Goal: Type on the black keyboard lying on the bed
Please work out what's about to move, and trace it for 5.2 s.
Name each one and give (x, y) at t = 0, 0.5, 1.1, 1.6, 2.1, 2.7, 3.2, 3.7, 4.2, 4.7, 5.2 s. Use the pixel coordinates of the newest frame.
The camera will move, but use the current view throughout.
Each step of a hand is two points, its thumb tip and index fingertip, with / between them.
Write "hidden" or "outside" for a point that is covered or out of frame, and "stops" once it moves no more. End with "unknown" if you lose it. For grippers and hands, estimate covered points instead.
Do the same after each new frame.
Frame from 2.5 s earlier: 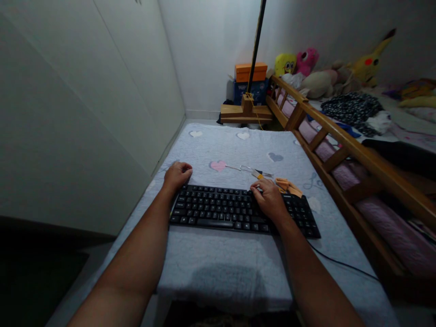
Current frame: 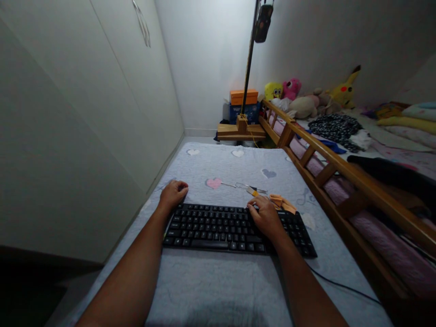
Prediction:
right hand: (250, 205)/(248, 209) (249, 205)/(247, 210) (245, 206)/(243, 209) (242, 207)/(240, 211) (242, 208)/(240, 212) (241, 206)/(239, 211) (244, 208)/(243, 213) stops

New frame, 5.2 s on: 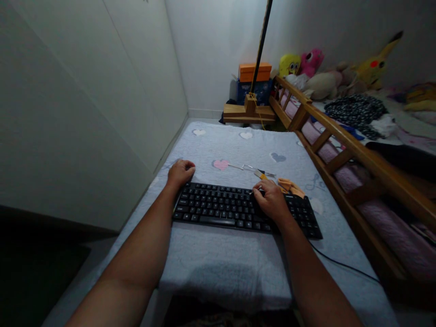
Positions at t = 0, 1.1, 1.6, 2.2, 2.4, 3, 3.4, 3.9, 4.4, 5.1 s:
right hand: (255, 189)/(254, 194) (247, 186)/(245, 190) (246, 187)/(245, 192) (247, 186)/(245, 190) (246, 185)/(244, 190) (244, 186)/(242, 191) (242, 187)/(239, 190) (246, 186)/(244, 190) (241, 187)/(238, 191) (240, 189)/(238, 193)

